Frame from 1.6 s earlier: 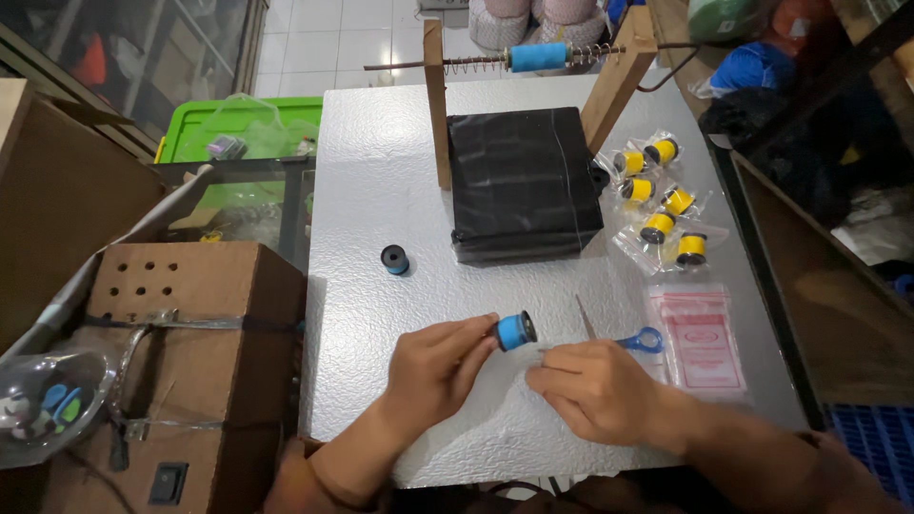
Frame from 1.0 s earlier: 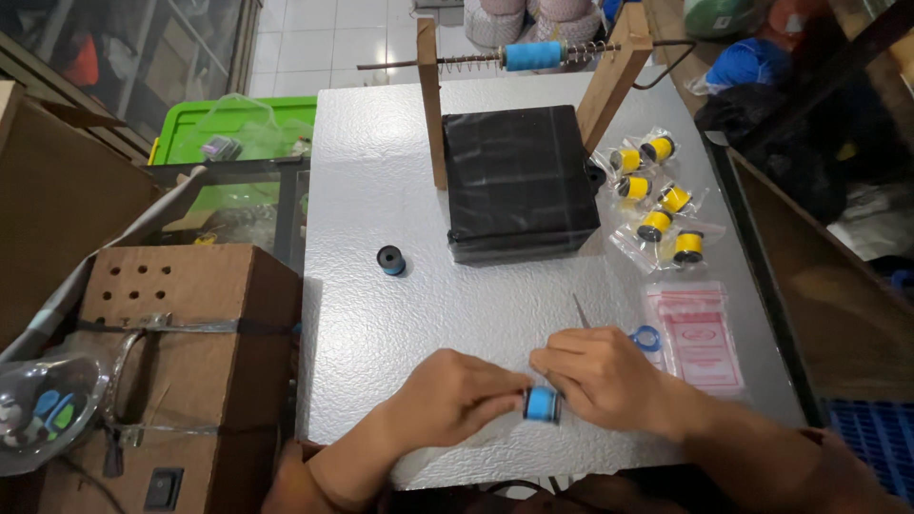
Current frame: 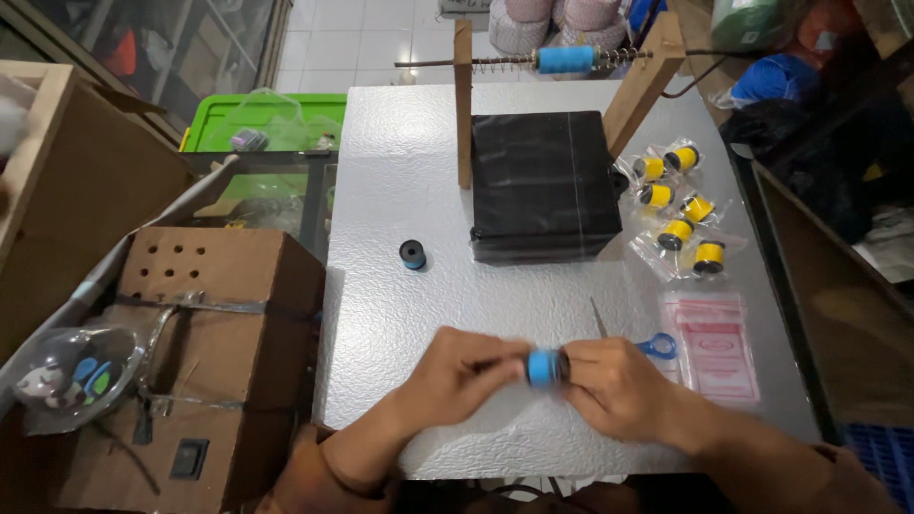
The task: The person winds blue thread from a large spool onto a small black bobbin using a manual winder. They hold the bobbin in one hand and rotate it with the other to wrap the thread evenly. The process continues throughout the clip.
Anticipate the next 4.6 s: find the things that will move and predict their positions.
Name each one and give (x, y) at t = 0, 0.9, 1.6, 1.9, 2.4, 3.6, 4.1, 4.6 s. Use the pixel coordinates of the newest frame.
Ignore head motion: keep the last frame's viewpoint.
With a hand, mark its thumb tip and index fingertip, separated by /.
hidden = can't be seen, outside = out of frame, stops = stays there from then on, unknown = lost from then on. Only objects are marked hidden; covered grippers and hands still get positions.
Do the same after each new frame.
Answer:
small black bobbin with blue thread: (546, 367) (537, 346) (547, 394) (531, 336) (535, 339) (548, 397) (541, 376) (529, 344)
left hand: (523, 368)/(536, 354) (515, 355)/(521, 330) (531, 393)/(542, 387) (511, 342)/(519, 325) (516, 346)/(524, 325) (528, 393)/(546, 375) (521, 376)/(534, 357) (511, 348)/(518, 327)
right hand: (558, 383)/(567, 389) (550, 382)/(550, 386) (565, 361)/(556, 365) (556, 373)/(550, 375) (556, 375)/(553, 380) (554, 364)/(548, 375) (560, 372)/(565, 388) (548, 386)/(546, 390)

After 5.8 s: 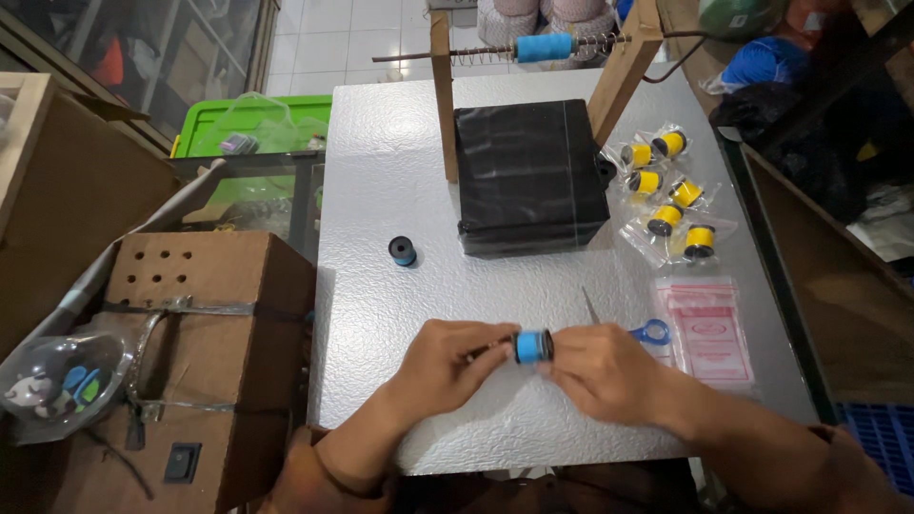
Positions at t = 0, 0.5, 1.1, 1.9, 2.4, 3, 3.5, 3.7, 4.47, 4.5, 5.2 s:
small black bobbin with blue thread: (531, 347) (522, 334) (540, 394) (536, 395) (542, 390) (529, 352) (523, 336) (533, 381) (520, 333) (518, 341) (538, 372)
left hand: (510, 352)/(517, 329) (501, 342)/(507, 317) (522, 390)/(541, 379) (519, 391)/(536, 384) (523, 389)/(538, 375) (506, 357)/(516, 336) (501, 344)/(508, 322) (518, 379)/(527, 371) (501, 345)/(508, 327) (499, 346)/(505, 329) (516, 373)/(530, 354)
right hand: (541, 369)/(560, 380) (539, 377)/(534, 381) (558, 345)/(556, 361) (558, 353)/(548, 362) (552, 357)/(545, 365) (533, 377)/(511, 366) (542, 380)/(538, 389) (553, 350)/(548, 359) (548, 380)/(545, 388) (551, 378)/(550, 387) (549, 377)/(557, 384)

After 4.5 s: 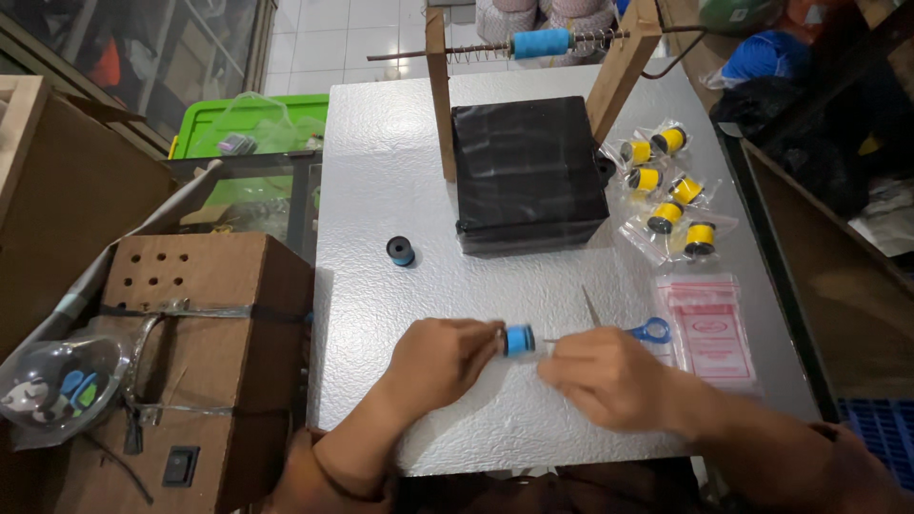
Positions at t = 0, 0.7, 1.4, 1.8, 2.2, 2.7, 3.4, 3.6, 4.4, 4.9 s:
small black bobbin with blue thread: (517, 340) (537, 371) (521, 335) (527, 342) (537, 375) (531, 358) (541, 395) (523, 341) (544, 388) (541, 399)
left hand: (498, 345)/(504, 327) (515, 373)/(528, 353) (503, 341)/(507, 323) (506, 348)/(513, 326) (515, 375)/(531, 352) (507, 361)/(518, 339) (520, 386)/(531, 375) (503, 346)/(509, 327) (521, 384)/(537, 367) (518, 395)/(536, 378)
right hand: (550, 377)/(549, 386) (549, 376)/(556, 382) (546, 381)/(546, 390) (539, 379)/(538, 384) (547, 368)/(520, 360) (547, 373)/(553, 379) (551, 348)/(546, 350) (539, 378)/(541, 384) (553, 350)/(547, 354) (548, 355)/(539, 363)

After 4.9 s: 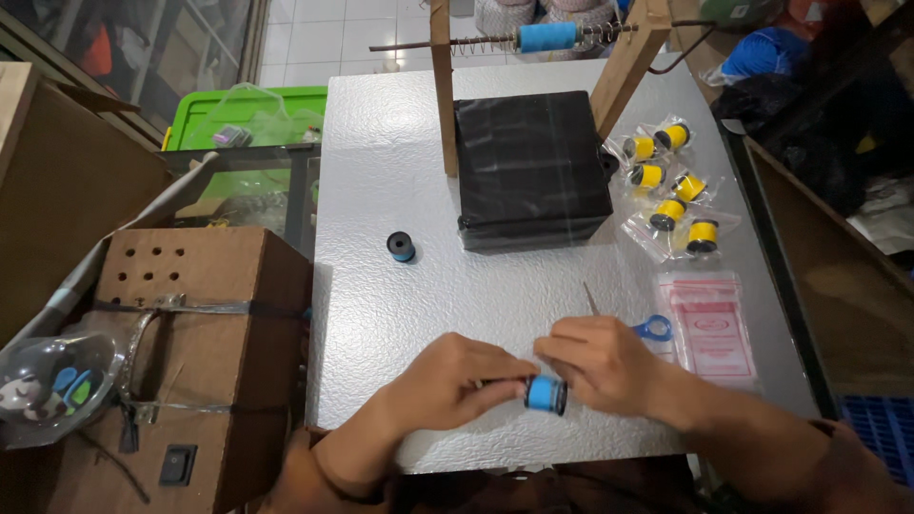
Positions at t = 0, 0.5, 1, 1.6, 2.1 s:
small black bobbin with blue thread: (546, 395) (537, 372) (533, 353) (529, 365) (540, 392)
left hand: (523, 391)/(541, 374) (516, 373)/(530, 352) (513, 358)/(522, 336) (515, 364)/(511, 368) (526, 390)/(539, 379)
right hand: (551, 352)/(542, 360) (555, 364)/(531, 357) (548, 372)/(557, 376) (554, 364)/(543, 368) (557, 344)/(554, 356)

